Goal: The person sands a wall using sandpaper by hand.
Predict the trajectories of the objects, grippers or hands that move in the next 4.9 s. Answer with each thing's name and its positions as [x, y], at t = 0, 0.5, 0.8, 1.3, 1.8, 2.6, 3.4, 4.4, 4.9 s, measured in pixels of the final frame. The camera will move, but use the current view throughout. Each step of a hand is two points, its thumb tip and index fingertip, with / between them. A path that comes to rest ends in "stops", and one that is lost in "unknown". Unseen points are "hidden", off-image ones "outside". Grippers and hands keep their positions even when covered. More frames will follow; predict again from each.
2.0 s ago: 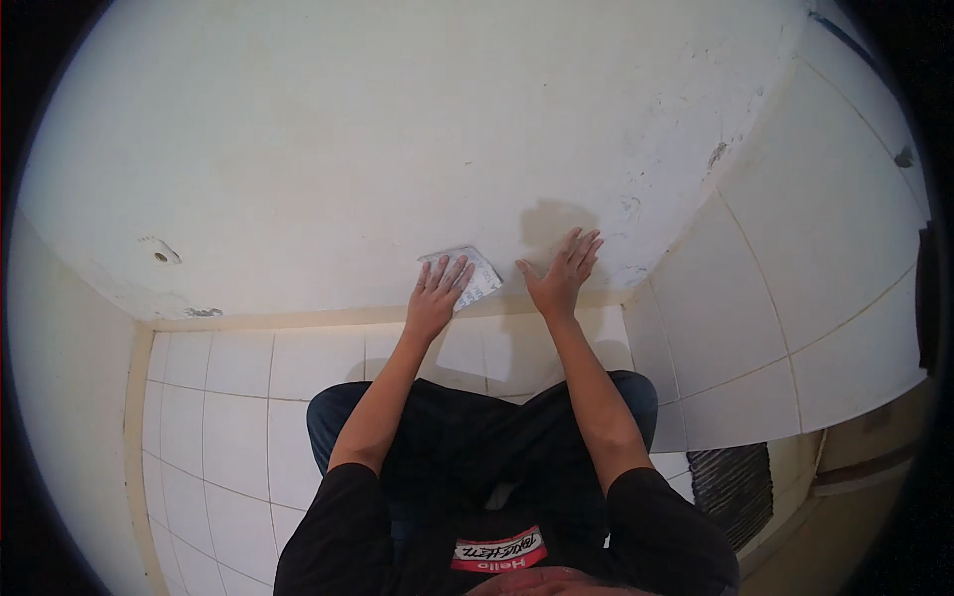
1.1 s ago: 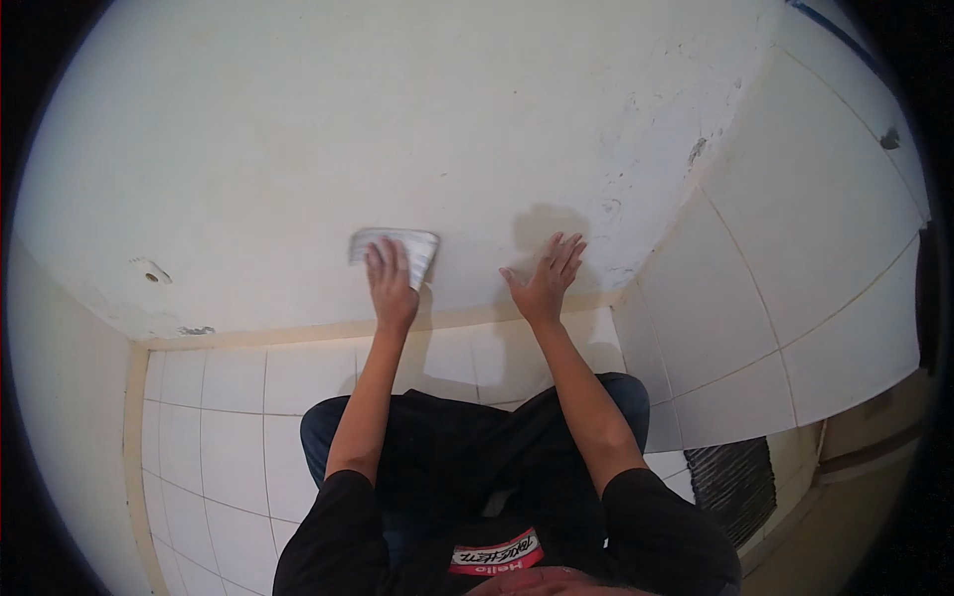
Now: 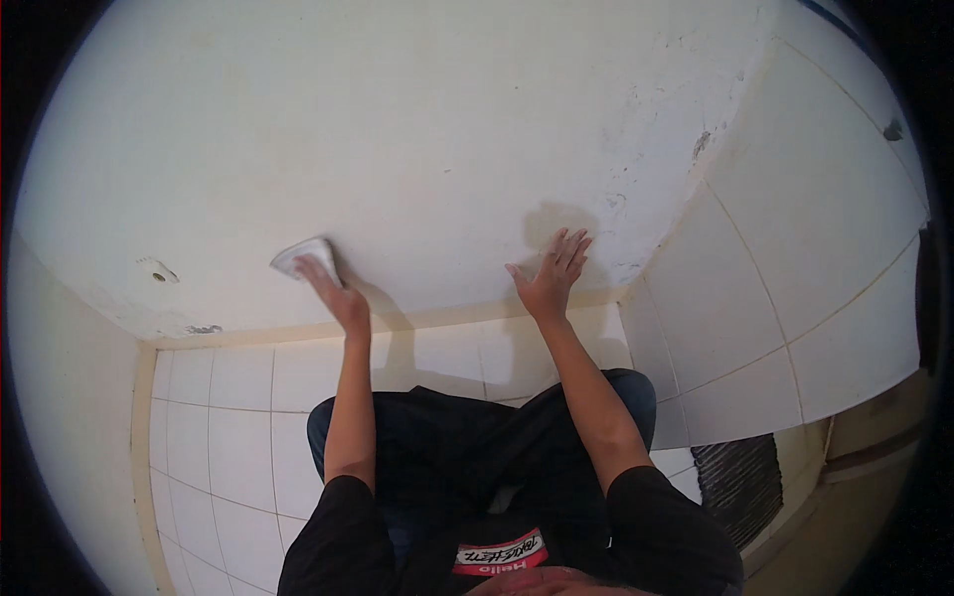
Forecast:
folded sandpaper sheet: [307, 261] [450, 277] [286, 256] [407, 261] [406, 262] [459, 285] [313, 264] [360, 260] [437, 259]
left hand: [339, 289]/[310, 254] [438, 299]/[451, 268] [317, 283]/[295, 247] [405, 288]/[406, 249] [395, 286]/[403, 249] [441, 308]/[456, 273] [337, 288]/[311, 256] [359, 286]/[353, 248] [417, 293]/[433, 258]
right hand: [509, 265]/[566, 228] [507, 266]/[563, 229] [508, 265]/[563, 228] [508, 264]/[562, 228] [506, 265]/[562, 228] [506, 265]/[560, 230] [505, 267]/[559, 230] [503, 269]/[558, 231] [494, 276]/[534, 231]

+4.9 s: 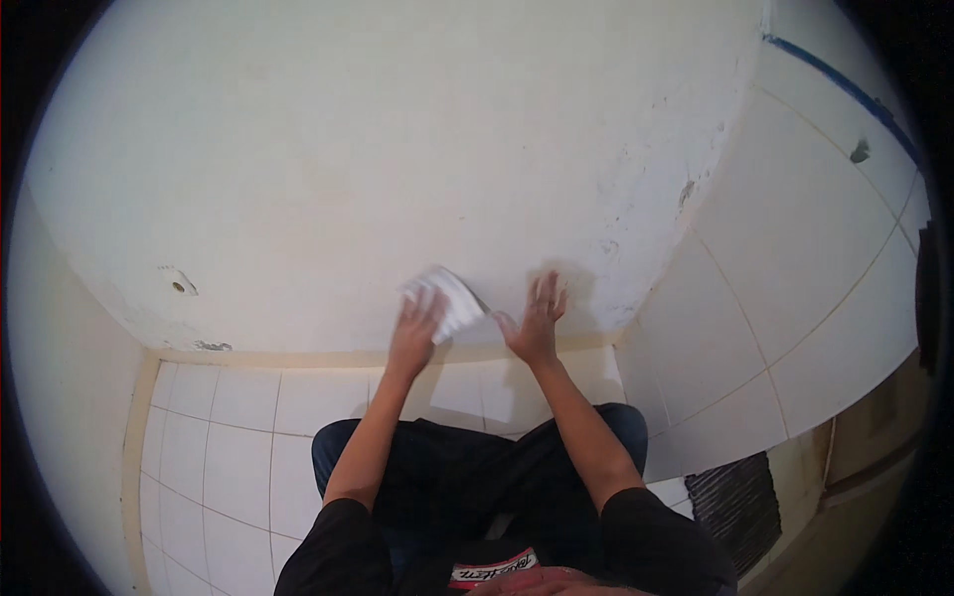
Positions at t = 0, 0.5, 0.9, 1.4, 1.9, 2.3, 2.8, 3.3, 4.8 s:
folded sandpaper sheet: [446, 299] [491, 312] [621, 221] [602, 85] [575, 117] [568, 85] [528, 126] [592, 13] [542, 112]
left hand: [426, 330]/[443, 298] [468, 311]/[486, 287] [496, 128]/[523, 82] [474, 59]/[480, 2] [456, 82]/[464, 28] [396, 55]/outside [394, 76]/[403, 21] unknown
right hand: [498, 318]/[535, 276] [502, 335]/[487, 297] [601, 241]/[613, 190] [567, 110]/[567, 52] [562, 144]/[534, 106] [570, 101]/[536, 65] [538, 151]/[488, 139] [576, 36]/outside [574, 137]/[513, 122]

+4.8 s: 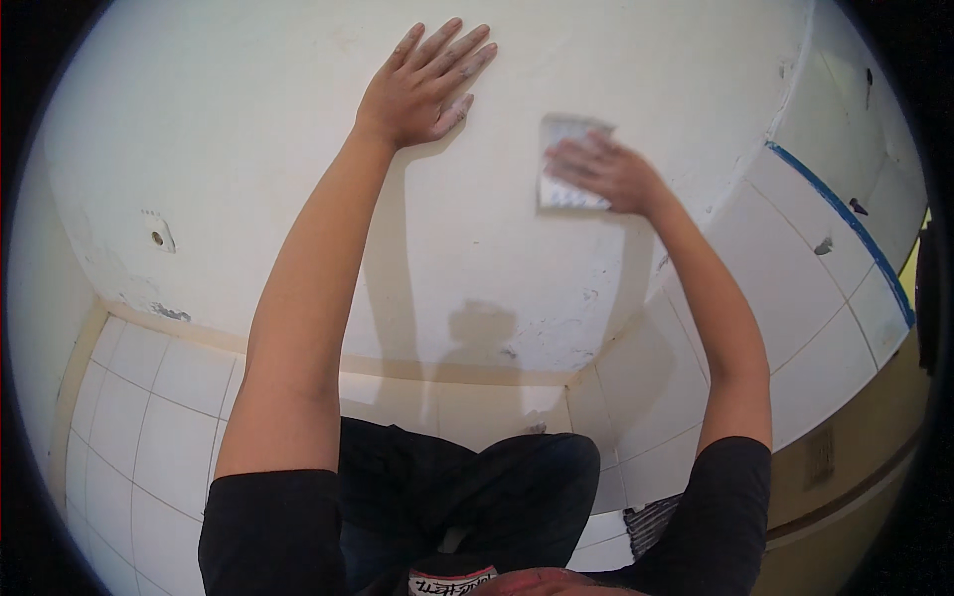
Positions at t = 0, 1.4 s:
folded sandpaper sheet: [575, 164] [650, 104]
right hand: [595, 193]/[549, 167] [640, 132]/[629, 84]

